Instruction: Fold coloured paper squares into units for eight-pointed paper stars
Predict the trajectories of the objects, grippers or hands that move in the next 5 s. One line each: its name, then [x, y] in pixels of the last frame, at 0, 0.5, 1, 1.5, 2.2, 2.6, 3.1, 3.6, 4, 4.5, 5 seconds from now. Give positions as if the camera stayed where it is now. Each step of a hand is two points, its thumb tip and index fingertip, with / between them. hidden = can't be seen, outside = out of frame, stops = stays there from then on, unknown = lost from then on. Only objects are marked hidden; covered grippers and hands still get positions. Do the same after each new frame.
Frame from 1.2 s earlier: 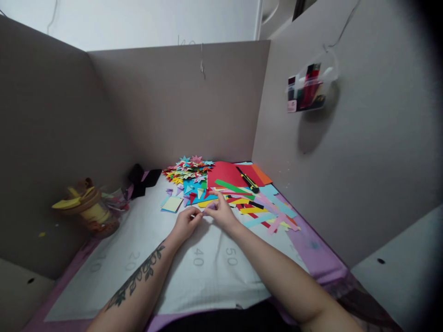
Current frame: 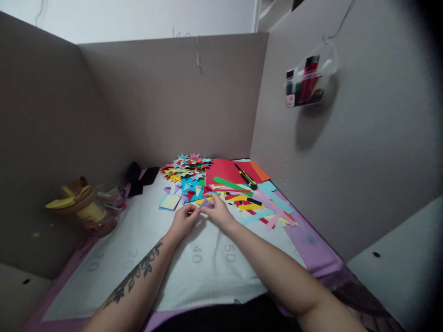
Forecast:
left hand: [201, 211]/[199, 214] [197, 209]/[196, 213] [203, 212]/[199, 208] [200, 210]/[199, 211] [195, 210]/[197, 209] [198, 212]/[197, 212] [201, 213]/[196, 209] [197, 208]/[192, 204] [194, 207]/[190, 204] [196, 208]/[197, 206] [200, 211]/[199, 207]
right hand: [202, 209]/[203, 197] [205, 205]/[204, 195] [204, 209]/[200, 200] [202, 211]/[201, 206] [205, 209]/[203, 207] [206, 210]/[204, 211] [202, 209]/[200, 213] [205, 205]/[205, 208] [210, 203]/[210, 207] [206, 205]/[203, 202] [204, 208]/[202, 208]

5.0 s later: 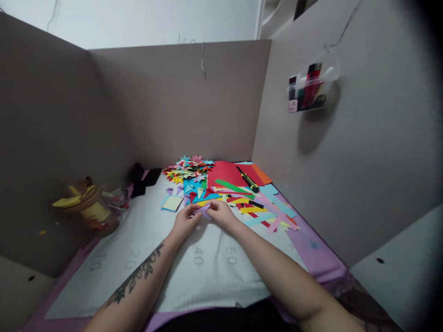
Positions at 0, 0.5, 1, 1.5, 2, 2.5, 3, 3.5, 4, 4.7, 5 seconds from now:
left hand: [203, 213]/[202, 209] [202, 213]/[203, 204] [199, 209]/[198, 211] [202, 210]/[197, 211] [204, 211]/[204, 211] [204, 213]/[205, 215] [205, 215]/[206, 218] [205, 215]/[205, 217] [202, 210]/[203, 214] stops
right hand: [206, 210]/[204, 209] [208, 210]/[202, 205] [208, 200]/[208, 207] [203, 209]/[205, 209] stops

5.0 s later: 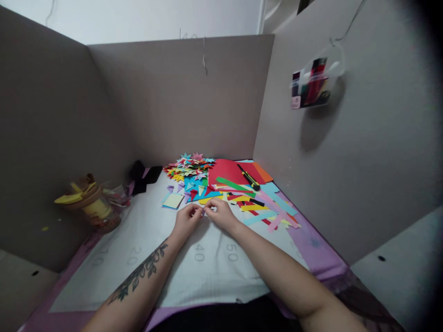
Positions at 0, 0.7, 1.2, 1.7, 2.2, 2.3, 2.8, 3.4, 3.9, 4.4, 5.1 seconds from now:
purple folded paper unit: [204, 211] [203, 209] [205, 210] [198, 207] [204, 212] [204, 213] [203, 210] [202, 214] [193, 206] [196, 209] [198, 209]
red folded paper unit: [210, 190] [210, 190] [210, 190] [210, 190] [210, 190] [210, 190] [210, 190] [210, 190] [206, 192] [200, 206] [207, 205]
left hand: [202, 209]/[203, 212] [203, 211]/[201, 211] [206, 213]/[204, 209] [195, 203]/[194, 207] [205, 211]/[200, 206] [203, 210]/[199, 207] [205, 210]/[202, 215] [203, 209]/[201, 214] [195, 203]/[194, 206] stops
right hand: [207, 208]/[206, 211] [206, 210]/[207, 208] [208, 208]/[209, 206] [211, 203]/[213, 202] [206, 210]/[205, 207] [206, 209]/[206, 206] [205, 209]/[205, 206] [209, 201]/[205, 199] [209, 199]/[205, 193] [205, 211]/[200, 211] [210, 200]/[206, 201]

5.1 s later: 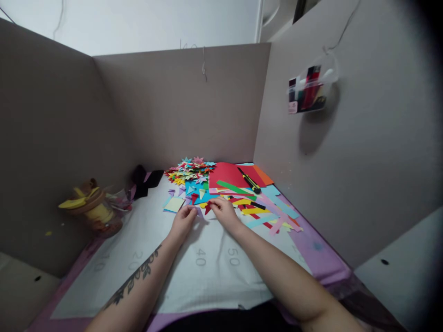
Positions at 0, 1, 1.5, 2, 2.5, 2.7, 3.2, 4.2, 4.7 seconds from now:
right hand: [211, 204]/[207, 205] [209, 209]/[207, 208] [208, 209]/[206, 209] [207, 211]/[206, 210] [206, 211]/[206, 210] [206, 211]/[206, 210] [203, 213]/[204, 209] [202, 219]/[202, 206] [203, 215]/[205, 218]

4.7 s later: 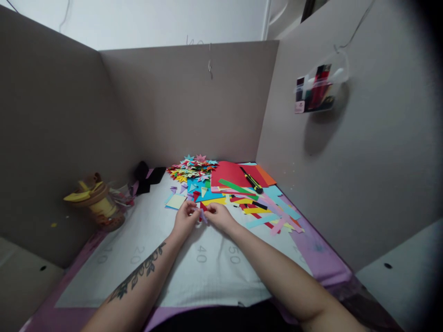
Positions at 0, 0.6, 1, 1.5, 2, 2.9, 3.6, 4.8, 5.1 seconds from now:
left hand: [201, 210]/[196, 207] [200, 211]/[203, 209] [200, 211]/[203, 208] [201, 211]/[203, 209] [200, 211]/[202, 208] [198, 209]/[200, 209] [202, 210]/[204, 211] [200, 208]/[199, 214] [203, 211]/[203, 212]

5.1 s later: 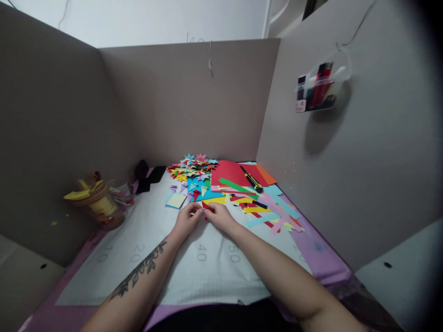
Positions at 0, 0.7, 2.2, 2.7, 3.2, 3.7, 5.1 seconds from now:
purple folded paper unit: [204, 214] [205, 216] [205, 219] [201, 211] [198, 209] [190, 204] [208, 207]
red folded paper unit: [207, 207] [206, 207] [205, 211] [207, 212] [203, 206] [193, 198] [211, 197]
pale yellow folded paper unit: [204, 190] [204, 190] [204, 190] [204, 190] [204, 190] [203, 191] [197, 203]
left hand: [203, 210]/[203, 211] [202, 207]/[200, 212] [207, 212]/[201, 206] [205, 215]/[202, 206] [204, 209]/[198, 204] [195, 203]/[190, 199] [198, 204]/[195, 204]
right hand: [206, 210]/[210, 216] [207, 210]/[208, 214] [205, 209]/[208, 211] [206, 205]/[206, 209] [206, 206]/[206, 211] [205, 193]/[202, 190] [208, 202]/[209, 200]

